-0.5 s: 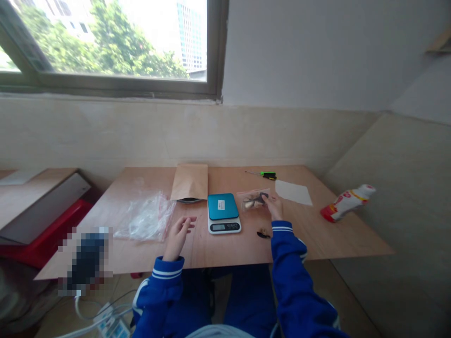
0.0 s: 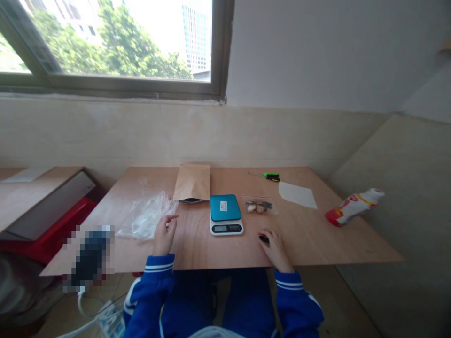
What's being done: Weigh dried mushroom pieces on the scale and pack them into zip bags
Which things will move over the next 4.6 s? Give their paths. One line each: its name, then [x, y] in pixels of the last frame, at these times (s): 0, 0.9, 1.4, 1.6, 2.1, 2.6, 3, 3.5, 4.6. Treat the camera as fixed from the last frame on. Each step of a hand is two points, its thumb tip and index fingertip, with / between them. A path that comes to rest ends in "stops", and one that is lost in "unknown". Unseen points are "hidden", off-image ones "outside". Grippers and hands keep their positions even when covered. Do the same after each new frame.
small dark dried mushroom piece: [264, 239] [230, 211] hidden hidden hidden hidden hidden hidden hidden
bunch of dried mushroom pieces: hidden hidden hidden hidden hidden hidden [198, 193] [224, 198] hidden
left hand: [175, 220]/[177, 218] [183, 200]/[189, 194] [191, 181]/[194, 178] [191, 182]/[195, 179] [193, 188]/[197, 184] [193, 189]/[196, 185] [192, 187]/[195, 184] [190, 185]/[193, 182] [191, 189]/[195, 186]
right hand: [262, 240]/[259, 235] [238, 205]/[233, 199] [202, 190]/[194, 187] [198, 187]/[194, 185] [200, 189]/[199, 188] [202, 193]/[199, 191] [202, 195]/[199, 190] [223, 202]/[225, 196] [198, 196]/[197, 192]

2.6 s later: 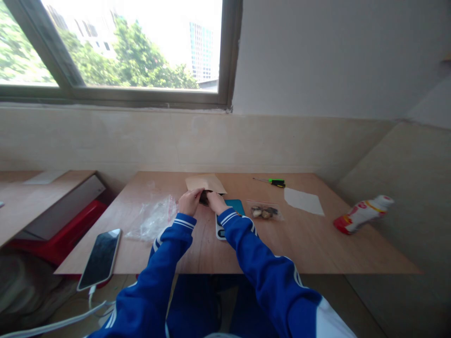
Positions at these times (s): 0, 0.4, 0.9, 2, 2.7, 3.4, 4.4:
bunch of dried mushroom pieces: hidden [205, 197] [229, 202] hidden [227, 210] [228, 210] hidden
right hand: [209, 197]/[205, 195] [208, 199]/[205, 194] [229, 207]/[230, 200] [205, 200]/[203, 196] [219, 190]/[215, 190] [232, 205]/[229, 206] [203, 200]/[201, 195]

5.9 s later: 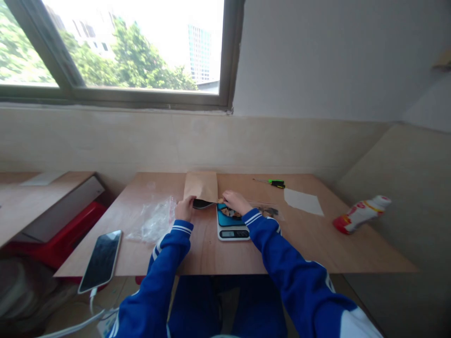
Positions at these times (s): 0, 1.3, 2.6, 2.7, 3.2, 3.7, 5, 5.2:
clear zip bag with red seal: hidden hidden [163, 219] [165, 217] [170, 224] [208, 222] [206, 214] [207, 216]
left hand: [192, 199]/[195, 197] [191, 209]/[195, 205] [184, 215]/[186, 208] [179, 221]/[180, 214] [174, 235]/[174, 232] [208, 232]/[208, 228] [200, 211]/[199, 212] [201, 214]/[201, 216]
right hand: [225, 200]/[224, 202] [239, 197]/[235, 194] [272, 229]/[270, 227] [279, 238]/[276, 237] [271, 245]/[267, 246] [223, 229]/[221, 228] [240, 217]/[235, 215] [240, 209]/[239, 205]

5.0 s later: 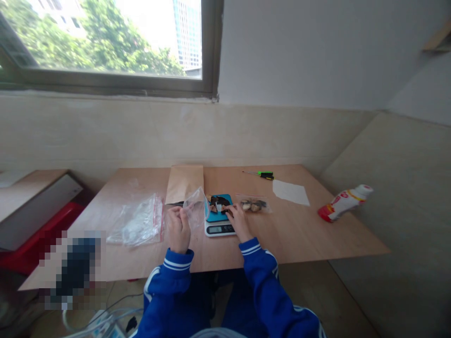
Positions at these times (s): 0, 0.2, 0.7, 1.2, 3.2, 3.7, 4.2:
clear zip bag with red seal: [190, 212] [191, 214] [192, 216] [193, 220] [193, 222] stops
bunch of dried mushroom pieces: [220, 206] [221, 205] [219, 204] [219, 205] [194, 222] stops
left hand: [183, 210]/[183, 210] [184, 213]/[185, 214] [184, 216]/[185, 218] [185, 218]/[186, 220] [179, 220]/[181, 222] unknown
right hand: [228, 212]/[223, 209] [227, 204]/[226, 200] [223, 203]/[219, 198] [219, 204]/[219, 201] [204, 201]/[204, 196] [211, 200]/[212, 197] [212, 199]/[208, 194]

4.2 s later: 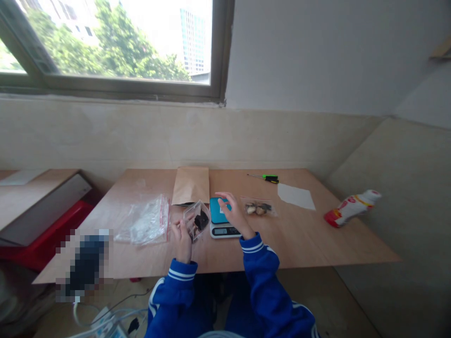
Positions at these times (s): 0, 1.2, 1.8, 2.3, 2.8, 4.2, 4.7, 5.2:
clear zip bag with red seal: [196, 223] [223, 230] [224, 236] [228, 240] [227, 239] [233, 222] [230, 223] [212, 220]
bunch of dried mushroom pieces: [199, 223] [222, 235] [223, 243] [226, 247] [223, 245] [230, 227] [228, 227] [212, 222]
left hand: [185, 218]/[184, 223] [200, 215]/[199, 216] [204, 218]/[203, 219] [206, 221]/[203, 222] [203, 221]/[201, 221] [214, 203]/[214, 206] [215, 208]/[215, 214] [208, 214]/[210, 213]
right hand: [219, 200]/[214, 195] [248, 214]/[241, 216] [254, 217]/[248, 220] [261, 217]/[252, 222] [256, 218]/[249, 221] [257, 215]/[249, 215] [254, 214]/[249, 216] [217, 213]/[214, 210]

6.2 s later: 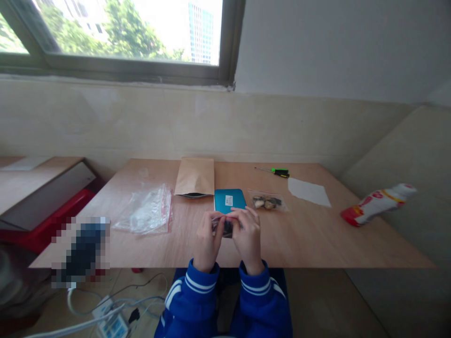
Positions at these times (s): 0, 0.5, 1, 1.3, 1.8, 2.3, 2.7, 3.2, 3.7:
clear zip bag with red seal: [227, 226] [217, 226] [215, 228] [217, 227] [223, 217] [255, 208] [271, 204] stops
bunch of dried mushroom pieces: [227, 228] [217, 227] [213, 231] [215, 232] [220, 222] [253, 212] [269, 207] stops
left hand: [223, 219]/[222, 217] [207, 215]/[208, 217] [192, 211]/[197, 222] [192, 208]/[195, 218] [197, 201]/[207, 204] [187, 198]/[187, 185] [187, 191]/[191, 187] [192, 179]/[192, 177] [195, 185]/[196, 182]
right hand: [230, 213]/[224, 219] [225, 212]/[218, 215] [230, 217]/[224, 219] [239, 214]/[230, 217] [237, 217]/[236, 207] unknown

